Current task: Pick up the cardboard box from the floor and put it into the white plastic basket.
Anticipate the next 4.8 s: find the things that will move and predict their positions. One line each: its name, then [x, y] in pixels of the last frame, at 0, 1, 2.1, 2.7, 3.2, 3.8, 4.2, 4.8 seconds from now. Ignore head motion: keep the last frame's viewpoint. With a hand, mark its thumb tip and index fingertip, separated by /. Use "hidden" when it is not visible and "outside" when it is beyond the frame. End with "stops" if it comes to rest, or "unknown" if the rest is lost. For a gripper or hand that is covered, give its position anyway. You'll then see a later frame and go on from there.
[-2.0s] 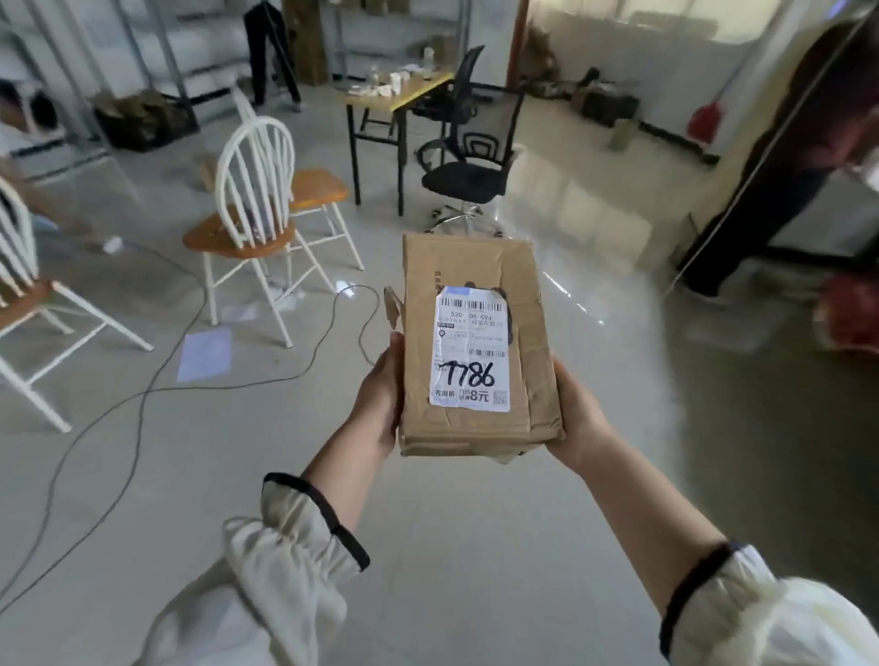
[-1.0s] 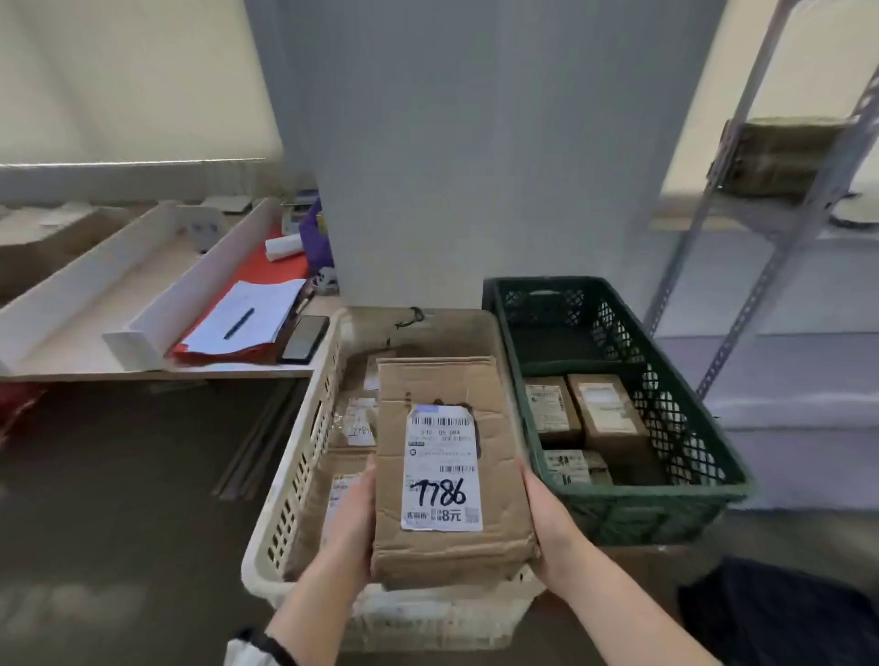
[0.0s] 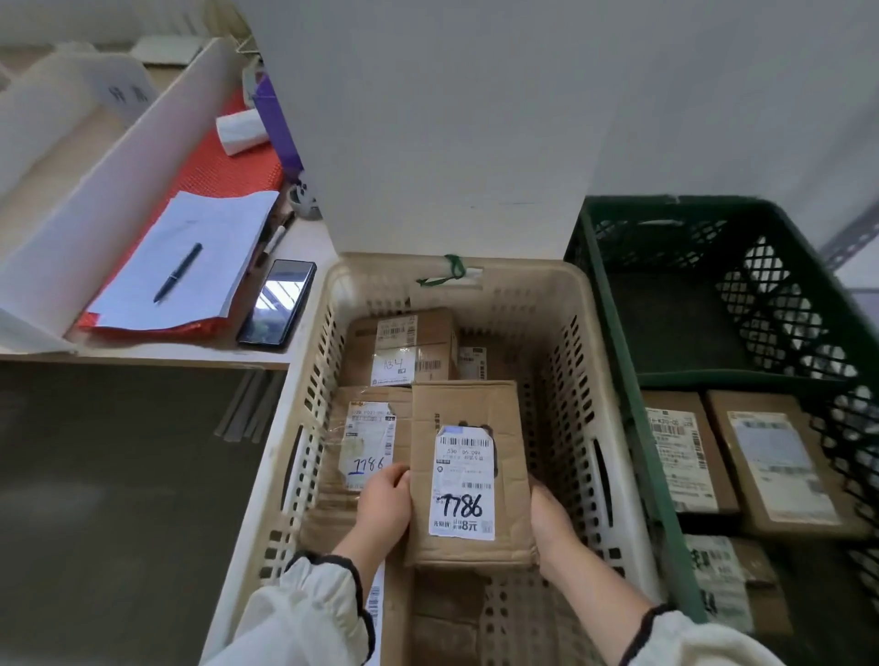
cardboard box with bold 7786 on label: [468, 474] [472, 497] stops
left hand: [408, 471]/[420, 471] [393, 485]/[404, 476] outside unknown
right hand: [522, 475]/[502, 476] [551, 492]/[550, 503] outside unknown

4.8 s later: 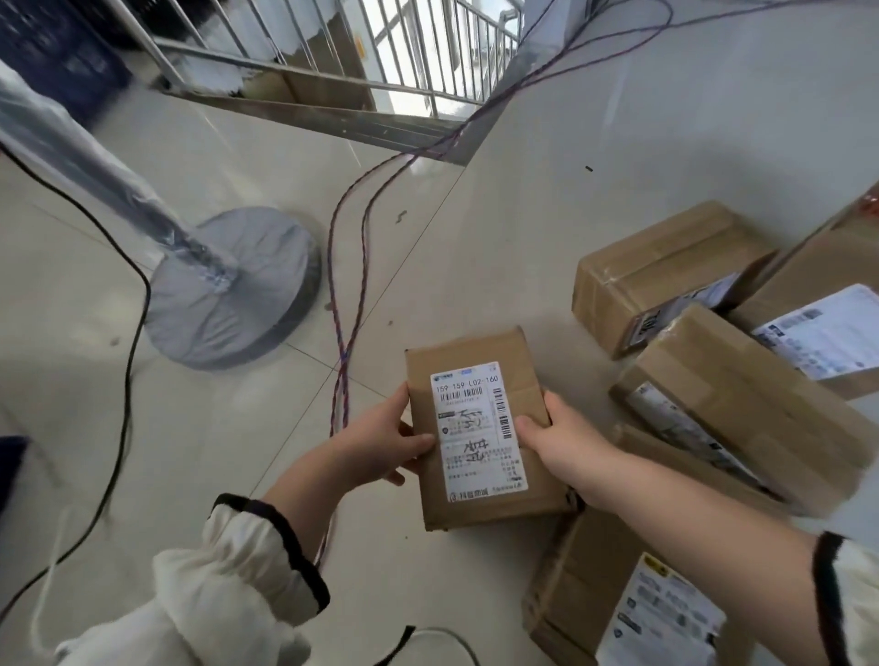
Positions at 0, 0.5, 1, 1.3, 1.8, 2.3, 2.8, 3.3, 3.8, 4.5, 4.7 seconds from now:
cardboard box with 159-159 label: [483, 428] [490, 430] [489, 429] [499, 416] hidden hidden hidden hidden hidden hidden hidden
left hand: [437, 438]/[433, 380] [441, 433]/[431, 365] [438, 430]/[420, 366] [436, 417]/[431, 366] unknown
right hand: [513, 409]/[514, 384] [523, 420]/[518, 395] [522, 421]/[518, 394] [548, 434]/[534, 401] unknown

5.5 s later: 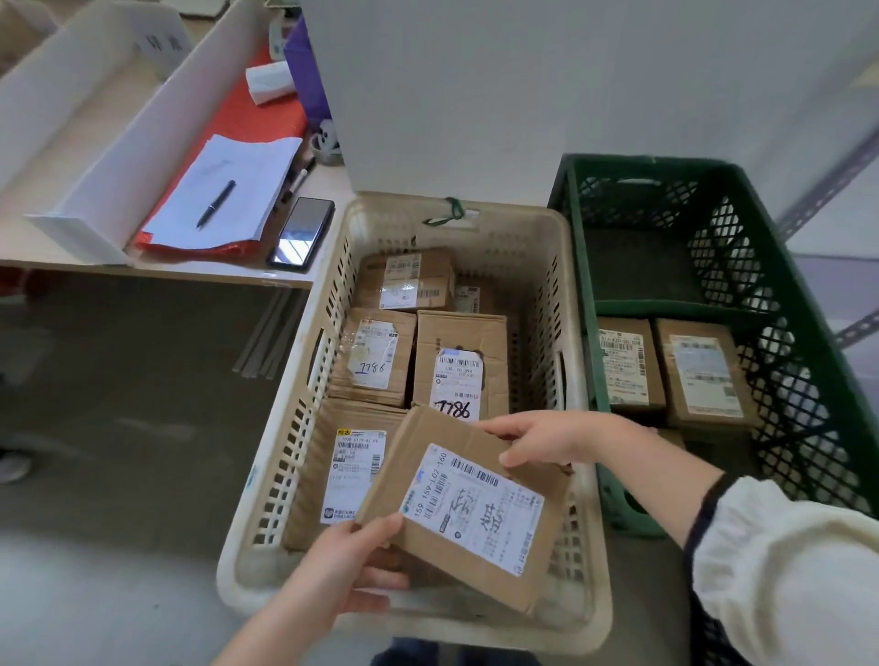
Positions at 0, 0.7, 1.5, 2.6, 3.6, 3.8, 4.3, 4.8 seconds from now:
cardboard box with 159-159 label: [467, 505] [493, 557] [467, 534] [482, 568] hidden hidden hidden hidden
left hand: [404, 517]/[395, 536] [436, 519]/[426, 478] [419, 493]/[407, 484] [285, 534]/[279, 503] unknown
right hand: [499, 463]/[457, 431] [497, 498]/[469, 484] [456, 480]/[448, 474] [405, 470]/[384, 446] unknown

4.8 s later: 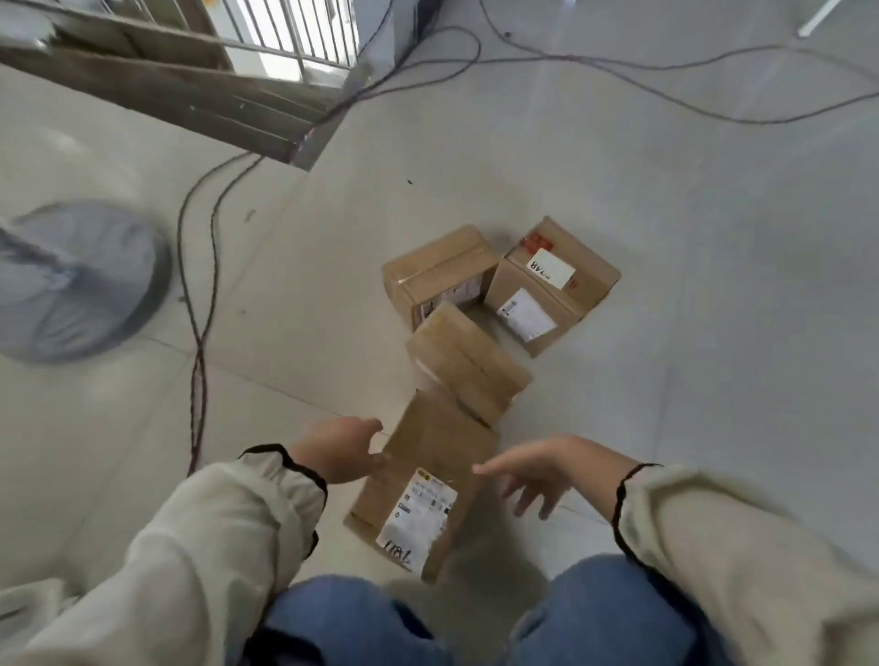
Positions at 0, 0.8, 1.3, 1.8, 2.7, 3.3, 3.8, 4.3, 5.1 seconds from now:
creased cardboard box with yellow-logo label: [419, 490] [410, 410] [414, 410] [412, 388] hidden hidden hidden hidden hidden
left hand: [391, 454]/[378, 426] [389, 411]/[382, 394] [390, 408]/[388, 396] [379, 378]/[376, 379] unknown
right hand: [471, 473]/[490, 477] [441, 411]/[439, 399] [440, 407]/[436, 400] [445, 377]/[437, 364] unknown

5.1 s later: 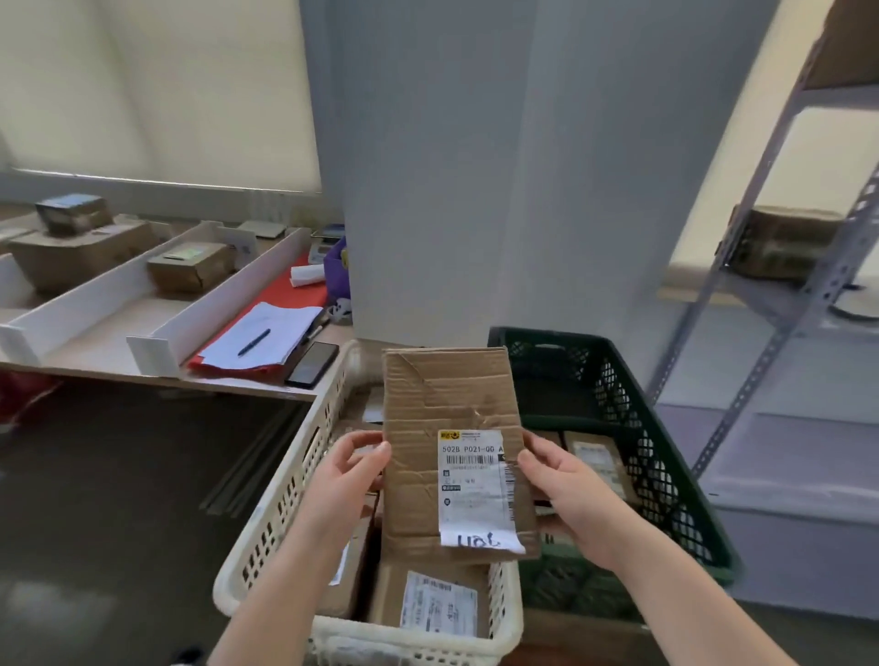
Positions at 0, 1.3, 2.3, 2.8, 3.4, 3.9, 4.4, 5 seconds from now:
creased cardboard box with yellow-logo label: [456, 453] [388, 441] [311, 518] [303, 518] [307, 529] hidden hidden hidden
left hand: [388, 441]/[392, 437] [343, 440]/[344, 430] [273, 508]/[270, 511] [303, 469]/[309, 452] [193, 612]/[165, 559] unknown
right hand: [514, 453]/[502, 430] [431, 449]/[429, 433] [343, 529]/[341, 520] [356, 451]/[372, 435] [319, 504]/[313, 471] outside unknown

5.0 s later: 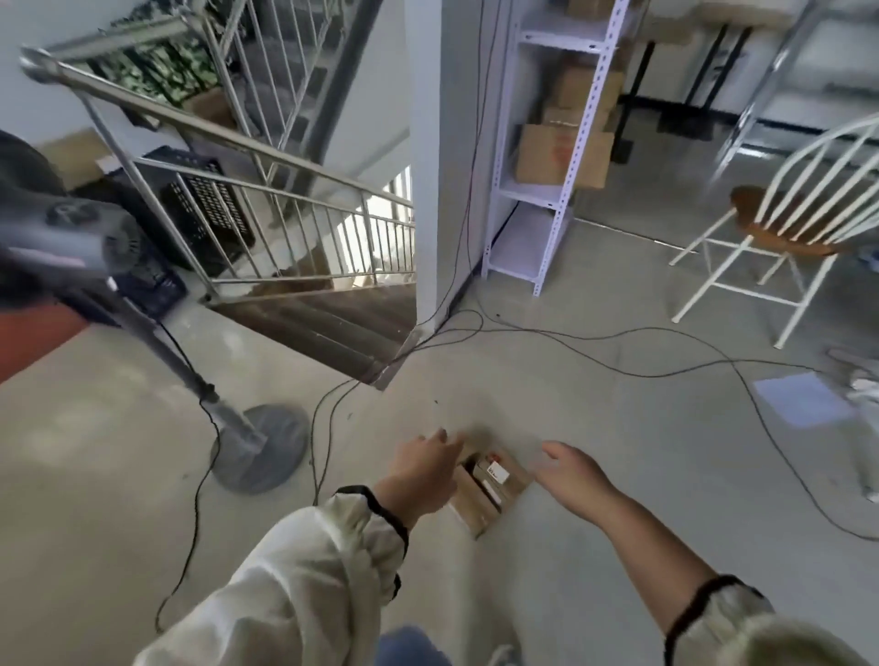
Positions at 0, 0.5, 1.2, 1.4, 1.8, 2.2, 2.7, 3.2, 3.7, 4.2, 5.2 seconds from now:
cardboard box with torn QR-code label: [471, 503] [471, 503] [460, 495] [444, 518] [441, 525] [438, 523] [429, 517] [431, 557] [437, 526] [444, 514] [448, 507]
left hand: [449, 474]/[461, 438] [446, 508]/[457, 483] [453, 480]/[455, 463] [442, 482]/[441, 472] [420, 502]/[416, 498] [430, 493]/[427, 488] [397, 499]/[391, 499] [423, 520]/[415, 525] [423, 519]/[417, 522] [426, 516]/[423, 507] [431, 508]/[436, 500]
right hand: [524, 467]/[526, 459] [476, 510]/[482, 502] [470, 513]/[476, 474] [471, 516]/[470, 496] [458, 517]/[458, 512] [455, 514]/[466, 529] [456, 492]/[458, 493] [459, 494]/[461, 509] [458, 494]/[458, 502] [454, 512]/[457, 503] [460, 506]/[458, 498]

